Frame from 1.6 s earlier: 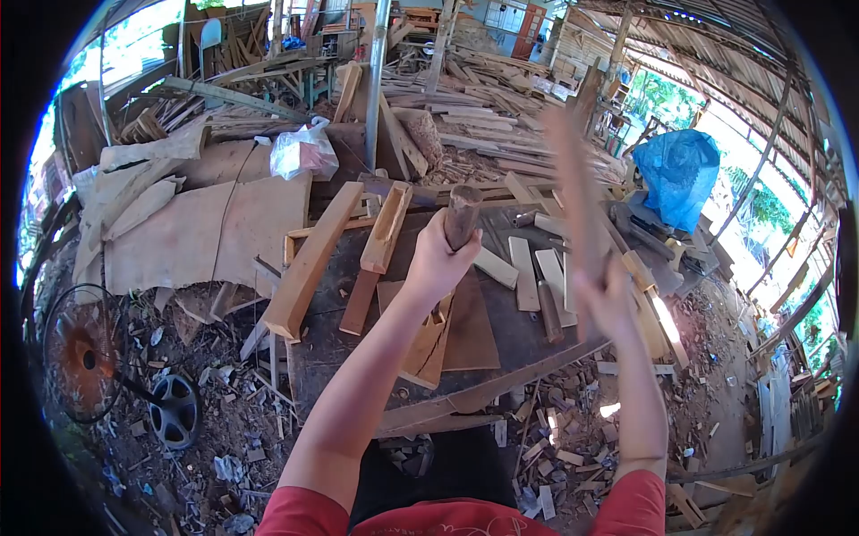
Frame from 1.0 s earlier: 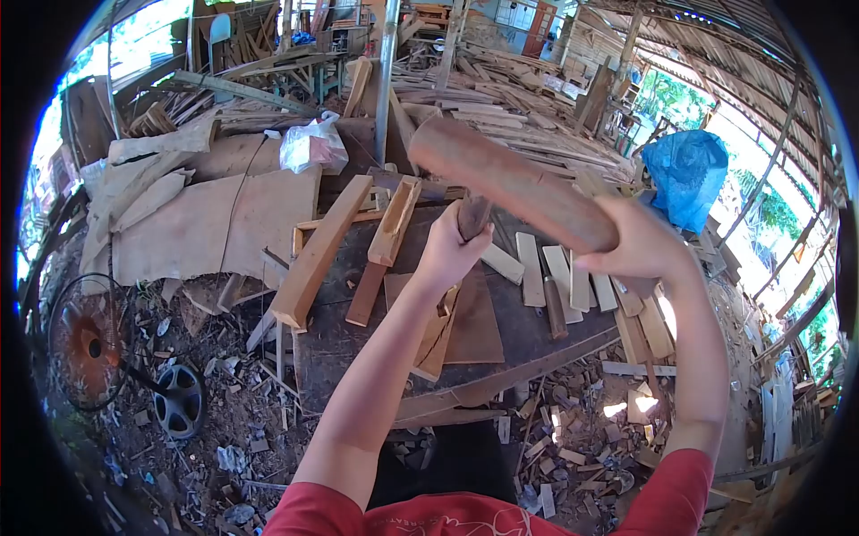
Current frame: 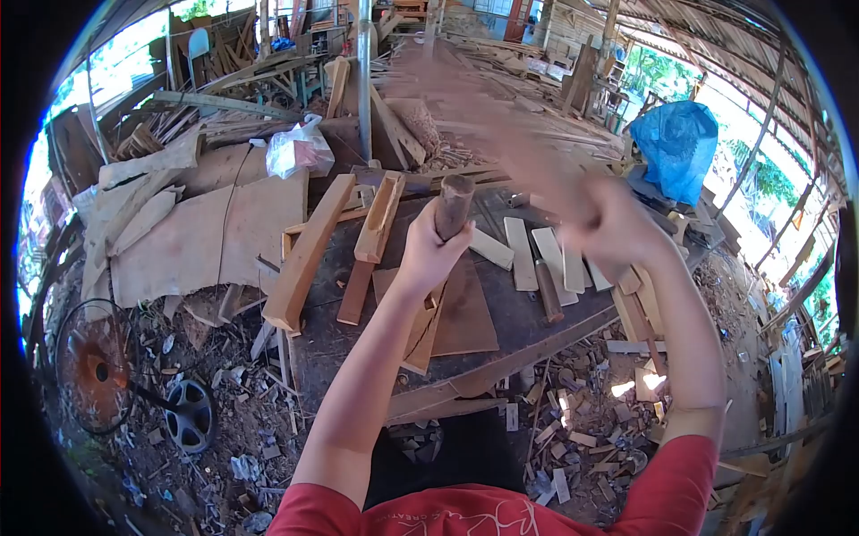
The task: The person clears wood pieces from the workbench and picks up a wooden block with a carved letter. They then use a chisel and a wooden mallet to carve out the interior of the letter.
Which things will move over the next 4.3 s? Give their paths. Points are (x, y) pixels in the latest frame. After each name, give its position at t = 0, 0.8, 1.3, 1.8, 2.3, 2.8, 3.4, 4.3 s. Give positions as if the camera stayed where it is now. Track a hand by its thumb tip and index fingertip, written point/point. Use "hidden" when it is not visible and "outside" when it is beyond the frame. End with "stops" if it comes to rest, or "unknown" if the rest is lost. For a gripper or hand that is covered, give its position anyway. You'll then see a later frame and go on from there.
long wooden mallet block: (523, 154) (484, 185) (488, 285) (477, 302) stops
wood-handled chisel: (450, 218) (442, 221) (444, 223) (466, 228) (472, 253) (493, 264) (461, 253) (463, 226)
carved wooden block with slanted end: (425, 324) (425, 324) (425, 324) (425, 324) (417, 286) (414, 285) (409, 286) (370, 292)
left hand: (469, 225)/(458, 222) (468, 224)/(457, 218) (464, 232)/(453, 224) (484, 240)/(471, 217) (442, 340)/(394, 297) (428, 331)/(394, 290) (429, 331)/(394, 290) (479, 241)/(456, 211)
right hand: (573, 213)/(586, 174) (546, 263)/(551, 210) (489, 315)/(512, 291) (467, 198)/(473, 184) (507, 199)/(507, 210) (557, 220)/(545, 235) (495, 194)/(496, 213) (447, 203)/(452, 194)

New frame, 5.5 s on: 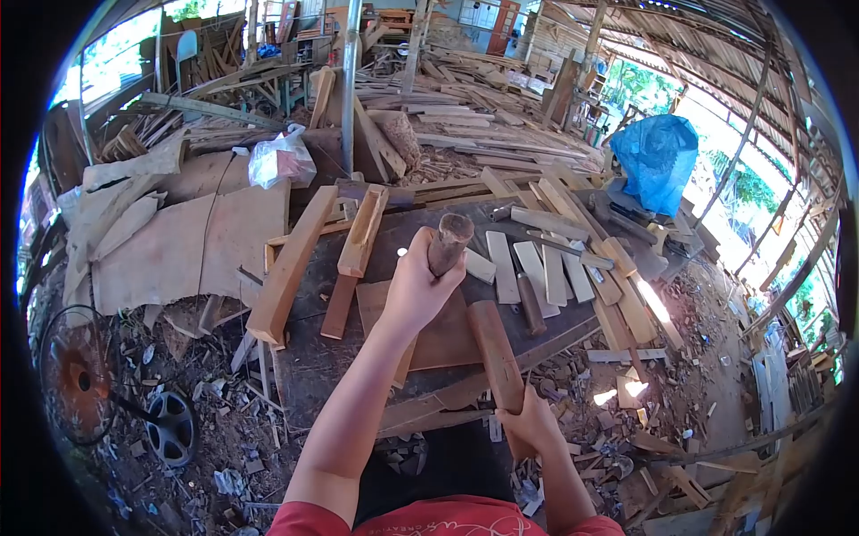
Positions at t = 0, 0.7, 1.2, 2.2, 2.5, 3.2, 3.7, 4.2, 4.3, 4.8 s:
long wooden mallet block: (503, 375) (576, 237) (680, 214) (609, 225) (556, 238) (553, 263) (501, 306) (497, 316) stops
wood-handled chisel: (446, 251) (466, 256) (467, 258) (441, 252) (449, 255) (459, 256) (455, 254) (453, 259) (454, 260) (451, 274)
carved wooden block with slanted end: (407, 356) (407, 356) (407, 356) (407, 356) (407, 356) (407, 356) (407, 356) (407, 356) (407, 356) (390, 303)
left hand: (462, 259)/(448, 249) (475, 267)/(458, 256) (479, 273)/(461, 259) (462, 261)/(441, 251) (466, 265)/(446, 255) (471, 269)/(453, 253) (471, 267)/(452, 257) (471, 270)/(451, 257) (471, 271)/(452, 253) (416, 331)/(382, 284)
right hand: (500, 413)/(525, 396) (588, 342)/(607, 288) (594, 316)/(600, 268) (591, 328)/(600, 276) (592, 330)/(600, 277) (569, 340)/(579, 287) (505, 339)/(526, 318) (486, 309)/(506, 284) (480, 294)/(497, 257) (467, 240)/(474, 226)

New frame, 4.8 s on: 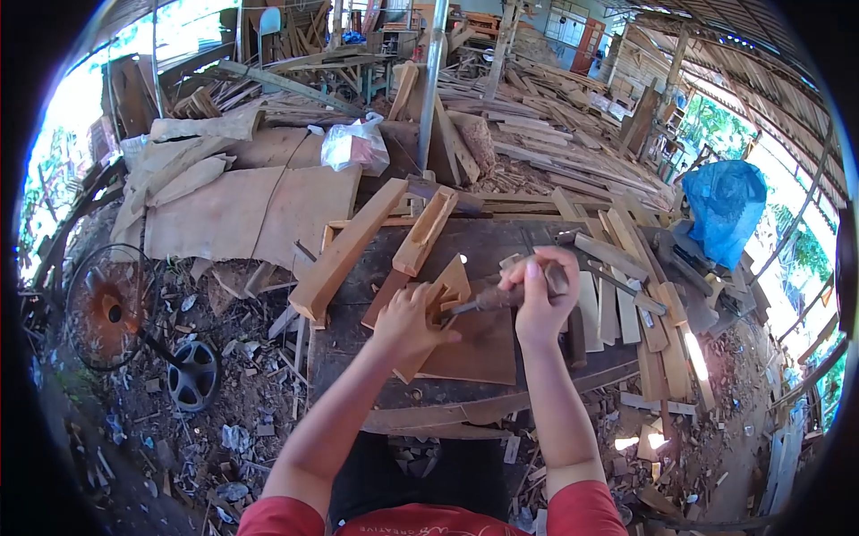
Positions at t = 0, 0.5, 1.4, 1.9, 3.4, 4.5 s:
long wooden mallet block: (566, 335) (566, 335) (566, 335) (566, 335) hidden (538, 316)
wood-handled chisel: (503, 293) (503, 305) (508, 296) (509, 275) (484, 264) (500, 266)
carved wooden block with slanted end: (438, 308) (429, 300) (451, 328) (463, 327) (463, 324) (464, 331)
left hand: (458, 341)/(434, 287) (444, 334)/(415, 295) (449, 359)/(453, 309) (451, 360)/(458, 309) (470, 344)/(460, 298) (514, 279)/(502, 267)
right hand: (526, 262)/(536, 249) (563, 281)/(563, 290) (561, 263)/(557, 250) (548, 221)/(547, 209) (496, 224)/(487, 211) (533, 357)/(561, 347)

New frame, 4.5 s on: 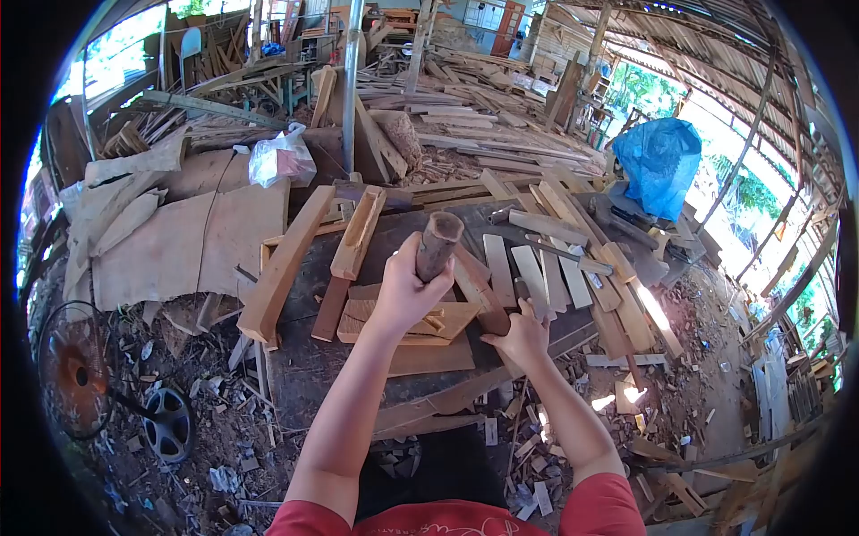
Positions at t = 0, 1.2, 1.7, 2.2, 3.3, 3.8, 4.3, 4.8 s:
long wooden mallet block: (483, 297) (472, 214) (508, 156) (639, 138) (591, 163) (515, 214) (625, 142) (511, 226)
right hand: (487, 338)/(512, 323) (545, 275)/(548, 229) (558, 244)/(564, 195) (568, 239)/(580, 196) (557, 235)/(570, 194) (567, 287)/(568, 233) (578, 240)/(585, 197) (556, 299)/(560, 237)

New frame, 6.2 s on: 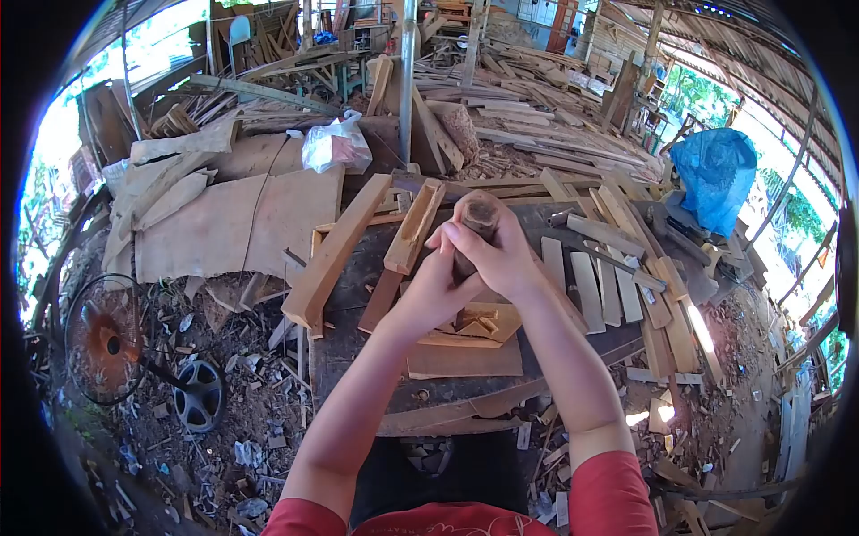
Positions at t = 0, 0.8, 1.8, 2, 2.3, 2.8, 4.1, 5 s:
wood-handled chisel: (466, 255) (448, 242) (502, 269) (501, 271) (495, 268) (468, 260) (498, 242) (503, 243)
left hand: (488, 281)/(480, 253) (460, 341)/(432, 296) (459, 341)/(430, 299) (460, 340)/(430, 299) (460, 340)/(430, 298) (461, 339)/(431, 298) (515, 254)/(502, 229) (519, 248)/(504, 246)
right hand: (446, 229)/(452, 227) (426, 176)/(434, 190) (520, 222)/(522, 223) (510, 228)/(512, 231) (498, 222)/(503, 225) (447, 215)/(458, 216) (480, 234)/(476, 192) (563, 317)/(584, 297)

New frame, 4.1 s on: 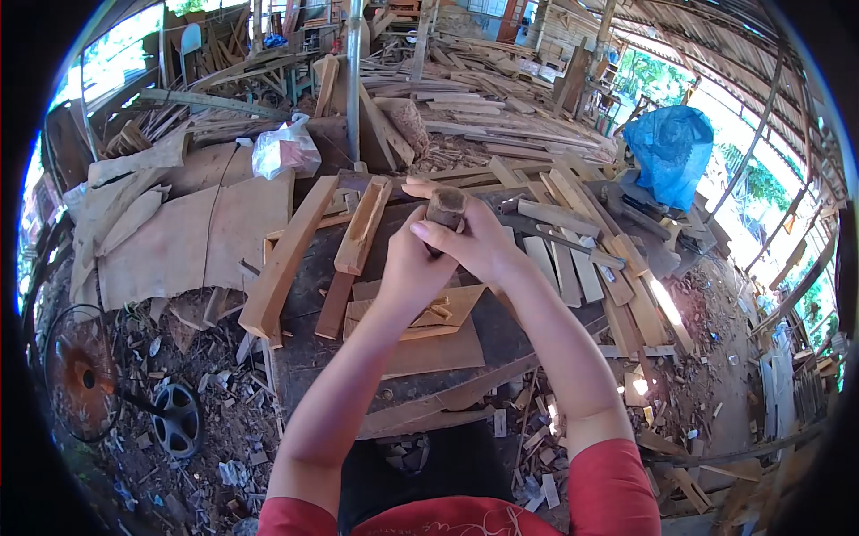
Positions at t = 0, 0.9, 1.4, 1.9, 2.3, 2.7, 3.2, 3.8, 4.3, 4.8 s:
long wooden mallet block: (502, 292) (502, 268) (618, 204) (553, 209) (553, 231) (589, 222) (712, 199) (564, 229) (682, 189) (610, 201)
wood-handled chisel: (439, 234) (446, 235) (464, 238) (468, 238) (458, 237) (457, 237) (455, 236) (447, 242) (454, 245) (453, 246)
left hand: (459, 245)/(443, 220) (462, 238)/(447, 238) (475, 250)/(456, 244) (477, 254)/(459, 245) (470, 247)/(451, 243) (469, 247)/(450, 243) (470, 251)/(451, 241) (463, 254)/(444, 246) (468, 259)/(448, 248) (466, 261)/(447, 250)
right hand: (418, 227)/(412, 185) (519, 303)/(539, 281) (614, 268)/(628, 238) (607, 291)/(628, 249) (594, 328)/(610, 285) (608, 315)/(627, 280) (633, 286)/(649, 259) (609, 322)/(630, 283) (624, 293)/(640, 265) (624, 306)/(633, 263)

